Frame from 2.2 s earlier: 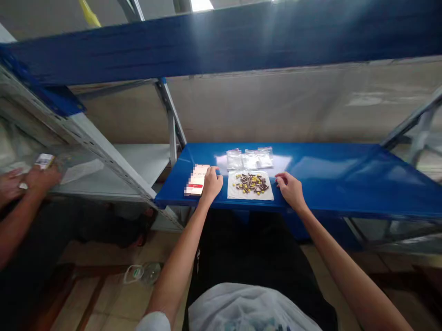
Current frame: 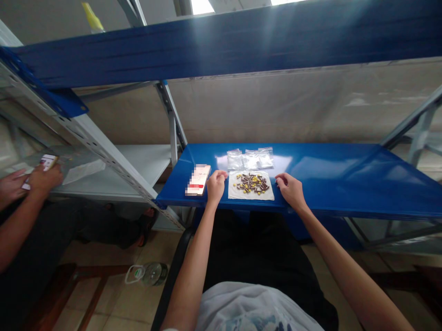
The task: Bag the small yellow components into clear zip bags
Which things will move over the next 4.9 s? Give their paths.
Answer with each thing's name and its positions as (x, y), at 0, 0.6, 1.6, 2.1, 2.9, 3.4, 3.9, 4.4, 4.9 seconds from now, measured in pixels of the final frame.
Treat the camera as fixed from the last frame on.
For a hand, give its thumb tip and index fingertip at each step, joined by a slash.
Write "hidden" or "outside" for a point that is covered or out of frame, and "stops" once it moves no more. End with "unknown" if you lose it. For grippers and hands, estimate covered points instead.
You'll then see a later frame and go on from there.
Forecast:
small clear zip bag: (265, 157) (265, 157) (274, 156) (260, 171) (257, 181) (255, 181) (255, 184) stops
left hand: (222, 177)/(227, 174) (223, 177)/(227, 175) (222, 160)/(223, 159) (258, 170)/(253, 164) (252, 187)/(248, 177) (262, 187)/(252, 166) (263, 186)/(253, 172) (260, 188)/(253, 174) (261, 190)/(255, 177)
right hand: (278, 179)/(274, 179) (279, 175)/(278, 172) (276, 157)/(277, 156) (264, 175)/(267, 176) (263, 179)/(267, 182) (261, 178)/(265, 184) (267, 180)/(265, 181) (269, 189)/(268, 187) (269, 184)/(271, 186)

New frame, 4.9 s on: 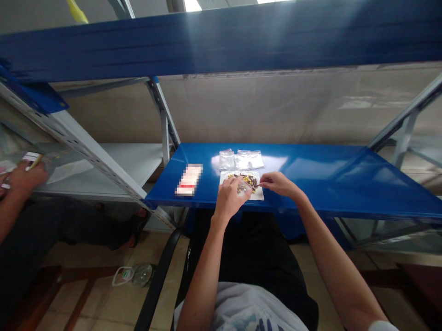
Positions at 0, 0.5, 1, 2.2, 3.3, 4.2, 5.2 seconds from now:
right hand: (259, 185)/(262, 186) (252, 185)/(254, 188) (260, 181)/(257, 182) (251, 177)/(249, 178) (249, 182)/(245, 184) (255, 188)/(252, 189) (255, 192)/(255, 193)

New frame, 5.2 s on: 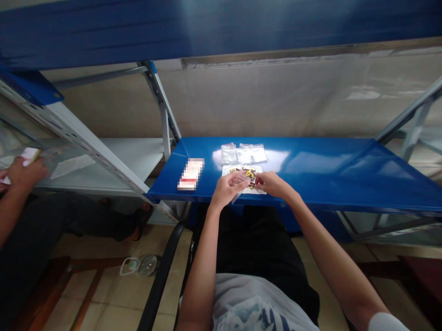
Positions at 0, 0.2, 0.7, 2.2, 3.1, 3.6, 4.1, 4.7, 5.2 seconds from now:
small clear zip bag: (239, 186) (239, 186) (242, 186) (242, 184) (255, 175) (252, 180) (251, 181) (258, 178) (260, 180)
left hand: (250, 182)/(247, 173) (250, 183)/(246, 174) (254, 186)/(249, 175) (254, 182)/(249, 171) (203, 167)/(192, 153) (246, 167)/(247, 166) (249, 173)/(250, 175) (256, 167)/(254, 169) (260, 172)/(260, 175)
right hand: (258, 186)/(257, 186) (258, 185)/(258, 186) (250, 179)/(251, 181) (247, 183)/(248, 184) (261, 169)/(261, 171) (258, 175)/(257, 175) (259, 173)/(258, 170) (266, 172)/(267, 174) (268, 174)/(267, 174)

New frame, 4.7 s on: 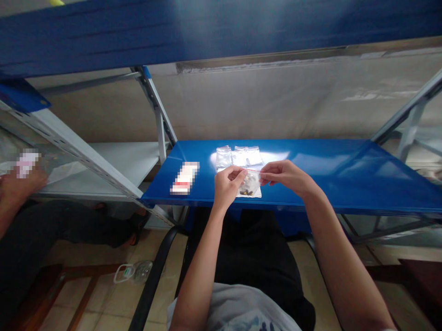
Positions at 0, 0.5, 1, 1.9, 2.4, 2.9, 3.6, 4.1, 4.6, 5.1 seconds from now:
small clear zip bag: (250, 182) (236, 183) (242, 177) (266, 181) (272, 181) (265, 185) stops
small clear zip bag: hidden hidden hidden hidden hidden (249, 155) (245, 156) (244, 156) (246, 151) (238, 177)
left hand: (249, 170)/(247, 173) (253, 176)/(253, 178) (258, 174)/(257, 177) (270, 184)/(268, 175) (270, 183)/(270, 185) (246, 164)/(244, 158) (238, 157)/(238, 152) (240, 159)/(237, 151) (238, 152)/(238, 146) (235, 170)/(234, 162)
right hand: (259, 176)/(261, 178) (260, 178)/(260, 177) (261, 176)/(263, 179) (273, 174)/(274, 172) (278, 188)/(275, 175) (273, 162)/(275, 162) (249, 160)/(248, 151) (248, 160)/(248, 154) (247, 154)/(249, 143) (243, 169)/(245, 171)

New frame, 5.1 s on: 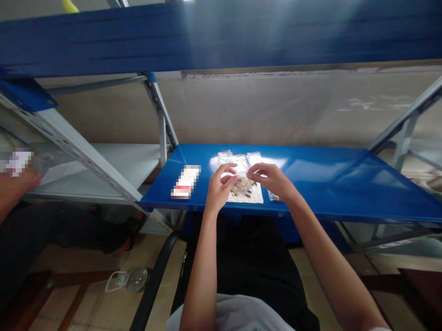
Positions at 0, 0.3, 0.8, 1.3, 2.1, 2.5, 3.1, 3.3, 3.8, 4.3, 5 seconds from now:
small clear zip bag: (242, 182) (244, 184) (243, 184) (242, 184) (240, 185) (234, 185) (238, 188) (238, 190) (230, 188) stops
left hand: (239, 175)/(237, 167) (240, 184)/(234, 168) (243, 184)/(233, 170) (232, 179)/(231, 182) (252, 191)/(243, 172) (241, 187)/(234, 173) (248, 195)/(242, 177) (251, 195)/(246, 180) (241, 191)/(236, 180) stops
right hand: (247, 175)/(248, 176) (251, 174)/(254, 178) (252, 170)/(256, 175) (250, 175)/(255, 180) (242, 184)/(246, 188) (249, 193)/(249, 194) (251, 184)/(251, 184) (247, 188)/(244, 187) (252, 191)/(250, 190) (248, 183)/(245, 185) (249, 193)/(244, 193)

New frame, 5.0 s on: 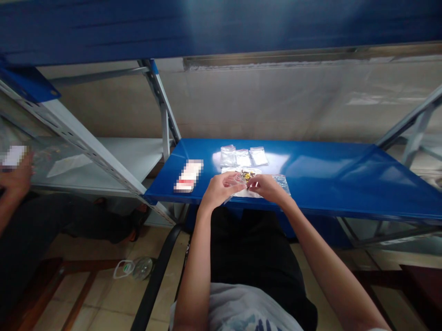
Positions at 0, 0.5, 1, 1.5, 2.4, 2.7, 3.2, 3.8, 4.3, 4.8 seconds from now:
small clear zip bag: (235, 183) (237, 185) (234, 183) (232, 183) (236, 186) (229, 185) (228, 185) (230, 184) (226, 186) (231, 185)
left hand: (246, 186)/(241, 175) (249, 190)/(245, 177) (246, 188)/(242, 176) (243, 187)/(240, 175) (248, 188)/(244, 178) (240, 184)/(236, 174) (239, 184)/(235, 174) (241, 186)/(236, 176) (237, 184)/(232, 176) (242, 189)/(238, 178)
right hand: (251, 188)/(247, 188) (251, 176)/(249, 179) (252, 180)/(248, 182) (249, 183)/(248, 186) (248, 175)/(241, 177) (245, 186)/(242, 188) (246, 182)/(244, 185) (243, 181)/(239, 182) (239, 187)/(237, 191) (241, 178)/(237, 180)

